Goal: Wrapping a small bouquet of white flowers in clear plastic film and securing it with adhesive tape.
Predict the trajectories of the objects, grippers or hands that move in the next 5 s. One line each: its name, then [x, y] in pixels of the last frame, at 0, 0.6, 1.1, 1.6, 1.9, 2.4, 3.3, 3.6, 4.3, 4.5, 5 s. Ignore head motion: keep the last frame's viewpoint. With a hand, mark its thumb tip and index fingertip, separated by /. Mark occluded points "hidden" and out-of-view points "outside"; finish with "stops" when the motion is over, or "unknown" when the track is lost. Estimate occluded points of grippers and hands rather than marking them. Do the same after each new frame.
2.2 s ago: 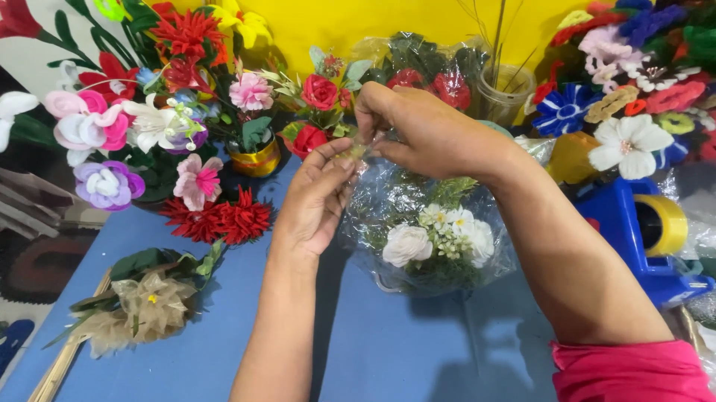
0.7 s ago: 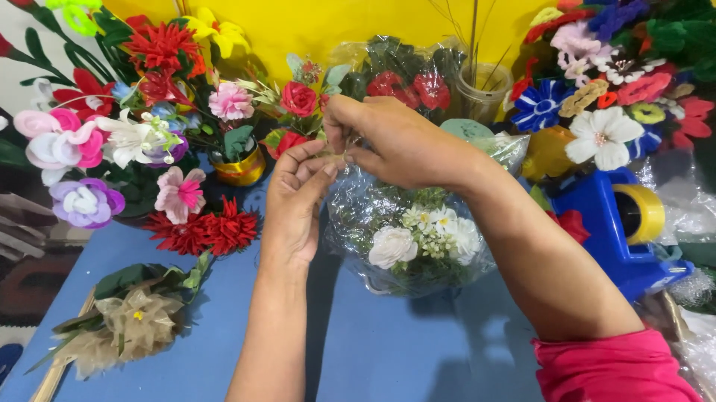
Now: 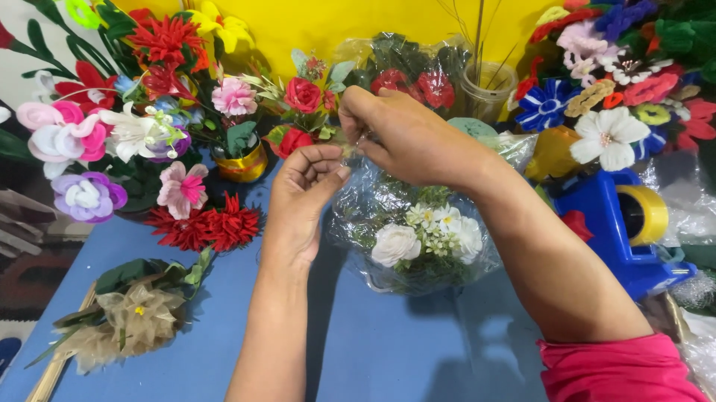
strip of clear adhesive tape: [347, 153] [349, 156] [351, 152] [354, 152] [356, 149] [360, 145] [359, 143] [360, 145] [358, 147] stops
left hand: [347, 172]/[337, 152] [346, 166]/[339, 151] [355, 168]/[348, 149] [356, 162]/[351, 157] [353, 161]/[349, 159] [353, 162]/[355, 151] [355, 163]/[356, 146] [353, 163]/[357, 148] [357, 156]/[356, 152] [352, 152]/[356, 150] [352, 150]/[354, 148]
right hand: [362, 142]/[358, 136] [354, 137]/[355, 145] [353, 144]/[349, 139] [358, 145]/[356, 135] [361, 135]/[355, 120] [379, 140]/[368, 139] [367, 136]/[363, 129] [375, 139]/[345, 109] [365, 143]/[364, 132] [367, 141]/[370, 131] [364, 154]/[355, 142]

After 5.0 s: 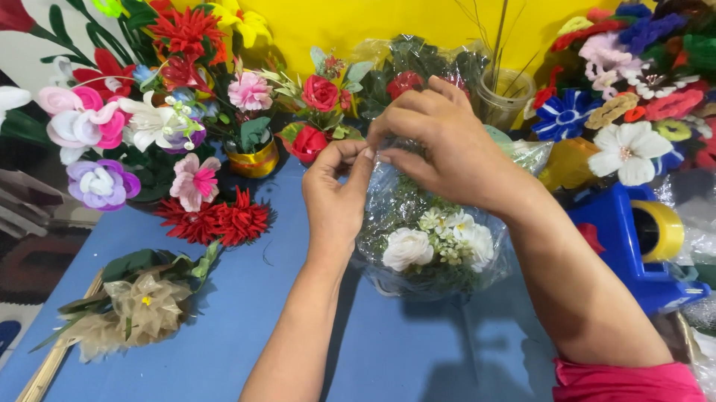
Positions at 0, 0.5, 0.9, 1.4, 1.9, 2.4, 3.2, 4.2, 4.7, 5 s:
strip of clear adhesive tape: hidden hidden hidden hidden hidden hidden [671, 269] [687, 276] stops
left hand: [370, 152]/[372, 149] [370, 152]/[372, 151] [368, 153]/[372, 156] [330, 146]/[341, 137] [350, 162]/[354, 147] [321, 209]/[320, 191] [308, 244]/[316, 240] [306, 242]/[317, 241] [311, 245]/[319, 240] [312, 245]/[320, 240]
right hand: [383, 156]/[375, 144] [381, 142]/[385, 142] [383, 143]/[392, 148] [403, 134]/[398, 106] [610, 204]/[606, 199] [683, 247]/[680, 235] [683, 267]/[684, 271] [701, 291]/[697, 290] [699, 284]/[700, 286] [697, 288]/[703, 284]

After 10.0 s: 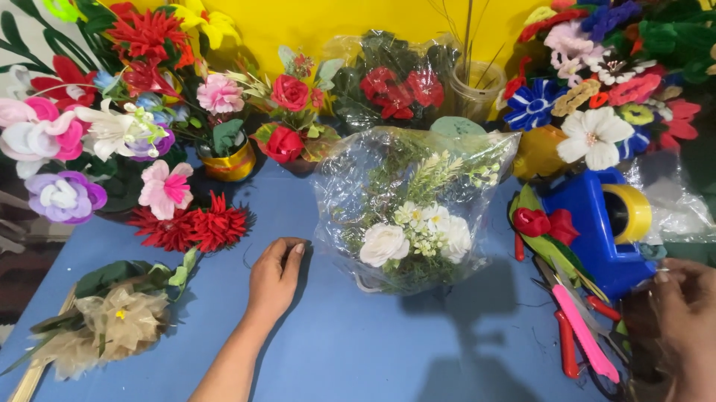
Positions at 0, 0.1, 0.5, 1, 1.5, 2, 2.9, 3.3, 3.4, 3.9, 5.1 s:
right hand: [664, 273]/[668, 262] [666, 270]/[666, 264] [661, 266]/[654, 267] [660, 272]/[665, 267] [663, 270]/[667, 266] [670, 256]/[663, 257] [651, 264]/[652, 262] [661, 266]/[664, 265] [660, 266]/[664, 263] [661, 273]/[663, 264] [673, 285]/[692, 272]

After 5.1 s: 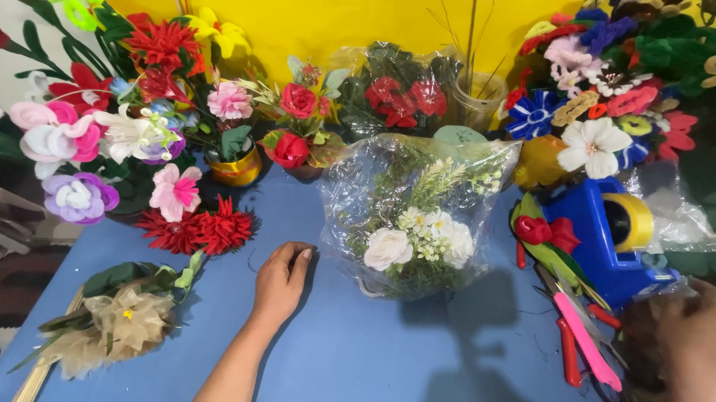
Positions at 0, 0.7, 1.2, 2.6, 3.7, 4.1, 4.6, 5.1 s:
strip of clear adhesive tape: hidden hidden [344, 291] [346, 310] [334, 209] [332, 204] [337, 213] [332, 198]
left hand: [305, 253]/[312, 252] [350, 307]/[346, 273] [332, 294]/[342, 284] [337, 324]/[343, 314] [331, 224]/[331, 203] [329, 217]/[338, 195] [333, 217]/[338, 211] [330, 204]/[332, 193]
right hand: [674, 294]/[693, 281] [458, 309]/[455, 260] [377, 305]/[352, 252] [362, 303]/[347, 309] [494, 223]/[505, 189] [475, 223]/[477, 196] [468, 221]/[465, 197] [475, 210]/[471, 201]

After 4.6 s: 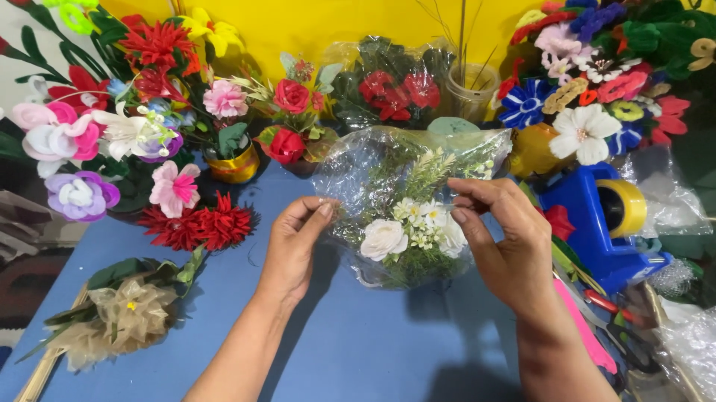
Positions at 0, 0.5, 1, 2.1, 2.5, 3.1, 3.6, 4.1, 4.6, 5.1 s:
strip of clear adhesive tape: [332, 205] [327, 190] [323, 184] stops
left hand: [329, 209]/[334, 203] [325, 196]/[327, 186] [323, 191]/[322, 179] [324, 196]/[318, 181] [325, 198]/[319, 180] [315, 186]/[317, 185] [311, 183]/[317, 185] [315, 185]/[318, 183] [314, 186]/[315, 175] [314, 189]/[289, 165]
right hand: [458, 207]/[455, 184] [465, 197]/[461, 189] [429, 189]/[423, 190] [309, 162]/[315, 174] [316, 162]/[319, 173] [319, 173]/[320, 174] [316, 175]/[291, 145] [320, 156]/[324, 169] [318, 163]/[319, 177] [312, 169]/[320, 174]

